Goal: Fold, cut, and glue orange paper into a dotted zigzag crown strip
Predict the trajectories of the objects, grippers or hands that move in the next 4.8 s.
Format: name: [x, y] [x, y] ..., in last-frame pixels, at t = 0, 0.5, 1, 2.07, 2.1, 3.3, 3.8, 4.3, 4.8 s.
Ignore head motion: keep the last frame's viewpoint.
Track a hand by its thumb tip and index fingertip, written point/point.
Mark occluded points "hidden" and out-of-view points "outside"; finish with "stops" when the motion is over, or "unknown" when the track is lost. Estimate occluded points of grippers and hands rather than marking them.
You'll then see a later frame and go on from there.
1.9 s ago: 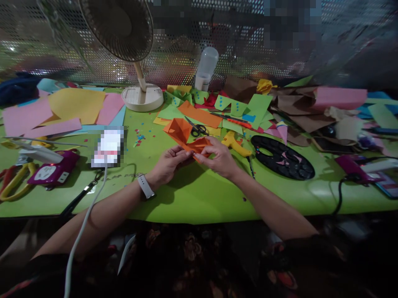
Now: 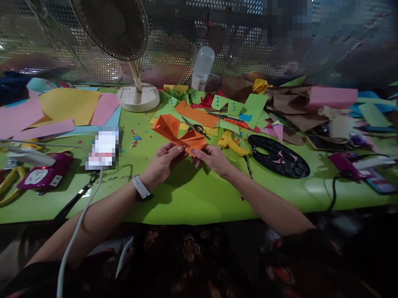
left hand: [184, 147]/[183, 145] [189, 150]/[188, 144] [192, 155]/[191, 148] [194, 144]/[192, 142] [193, 144]/[192, 142] [196, 147]/[190, 140] [193, 146]/[191, 144] stops
right hand: [192, 150]/[194, 154] [197, 157]/[200, 154] [196, 161]/[195, 155] [203, 145]/[202, 148] [203, 145]/[203, 147] [202, 140]/[202, 151] [198, 144]/[201, 154] stops

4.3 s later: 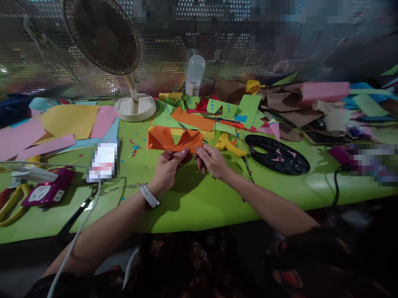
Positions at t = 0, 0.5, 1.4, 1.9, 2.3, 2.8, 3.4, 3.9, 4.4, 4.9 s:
folded orange paper strip: [175, 142] [175, 142] [180, 143] [180, 141] [181, 136] [185, 135] [185, 135] [182, 132] [184, 134] [183, 136]
left hand: [189, 151]/[187, 150] [189, 151]/[187, 150] [192, 155]/[189, 153] [188, 153]/[185, 149] [195, 159]/[194, 160] [192, 157]/[193, 163] [195, 158]/[194, 165] [195, 158]/[195, 163] [193, 156]/[194, 164] [193, 160]/[193, 162]
right hand: [195, 149]/[197, 158] [194, 149]/[197, 158] [199, 147]/[205, 160] [195, 156]/[200, 161] [192, 154]/[194, 157] [191, 157]/[193, 160] [191, 158]/[196, 161] [192, 157]/[195, 160] [199, 150]/[207, 155] [195, 158]/[195, 159]

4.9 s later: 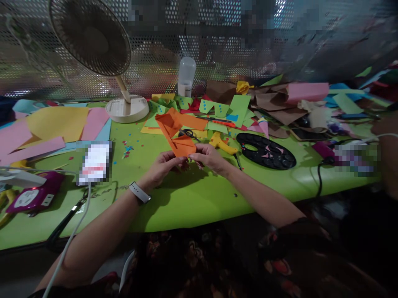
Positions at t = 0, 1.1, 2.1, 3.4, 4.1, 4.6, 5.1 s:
folded orange paper strip: [175, 135] [182, 137] [190, 143] [186, 140] [179, 141] [169, 148] [173, 147]
left hand: [186, 158]/[187, 160] [187, 164]/[188, 167] [177, 164]/[176, 166] [179, 152]/[169, 134] [173, 145]/[169, 142] [177, 146]/[176, 145] [178, 149]/[179, 147]
right hand: [188, 156]/[188, 157] [188, 163]/[192, 165] [190, 154]/[195, 158] [189, 145]/[190, 151] [188, 150]/[186, 149] [186, 154]/[183, 154] [188, 149]/[189, 150]

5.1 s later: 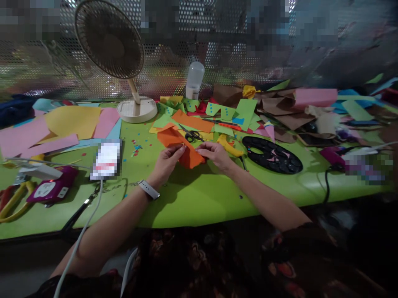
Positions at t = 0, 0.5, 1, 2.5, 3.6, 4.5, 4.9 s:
folded orange paper strip: [181, 147] [192, 161] [193, 154] [178, 157] [172, 138] [176, 148] [175, 145]
left hand: [187, 149]/[187, 147] [197, 163]/[195, 163] [191, 157]/[191, 157] [163, 152]/[162, 154] [169, 145]/[167, 141] [160, 152]/[150, 137] [160, 154]/[153, 136]
right hand: [196, 150]/[196, 151] [197, 150]/[199, 150] [204, 139]/[206, 145] [199, 155]/[194, 162] [192, 150]/[192, 144] [193, 154]/[195, 155] [197, 151]/[199, 152]

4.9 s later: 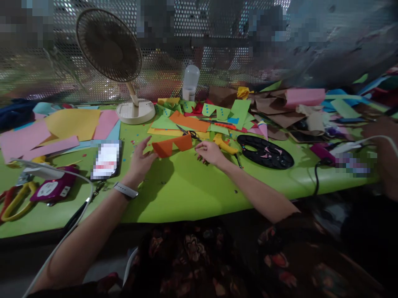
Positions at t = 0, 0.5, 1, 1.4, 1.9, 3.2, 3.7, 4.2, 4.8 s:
folded orange paper strip: [172, 146] [172, 146] [172, 146] [172, 146] [172, 146] [172, 146] [172, 146] [172, 146] [187, 156]
left hand: [158, 153]/[151, 136] [180, 168]/[187, 159] [180, 170]/[186, 162] [178, 168]/[185, 164] [163, 152]/[161, 135] [158, 161]/[160, 157] [159, 162]/[162, 159] [148, 151]/[150, 149] [160, 153]/[159, 144]
right hand: [194, 150]/[196, 150] [186, 168]/[185, 168] [188, 170]/[185, 170] [186, 171]/[184, 172] [203, 136]/[204, 138] [146, 152]/[145, 140] [141, 155]/[143, 143] [174, 125]/[164, 127] [196, 160]/[195, 154]

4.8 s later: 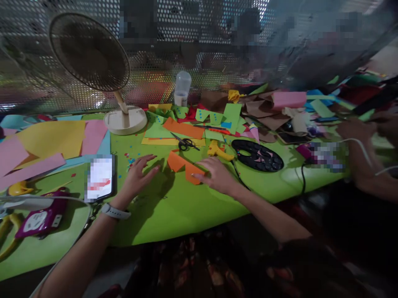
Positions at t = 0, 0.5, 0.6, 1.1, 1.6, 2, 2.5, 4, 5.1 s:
folded orange paper strip: [186, 167] [183, 173] [183, 176] [183, 173] [183, 175] [172, 177] [178, 173] hidden [178, 169]
yellow hot glue gun: [219, 151] [219, 151] [219, 151] [220, 158] [220, 147] [191, 172] [187, 178] [182, 179] [183, 175]
left hand: [159, 168]/[157, 157] [169, 183]/[169, 164] [170, 189]/[170, 169] [167, 184]/[166, 172] [166, 184]/[165, 178] [164, 187]/[161, 178] [165, 187]/[163, 179] unknown
right hand: [196, 172]/[195, 165] [215, 156]/[211, 152] [224, 158]/[221, 148] [225, 166]/[220, 157] [219, 162]/[214, 154] [189, 184]/[185, 178] [184, 192]/[184, 185] [183, 195]/[184, 186] [183, 190]/[180, 180]

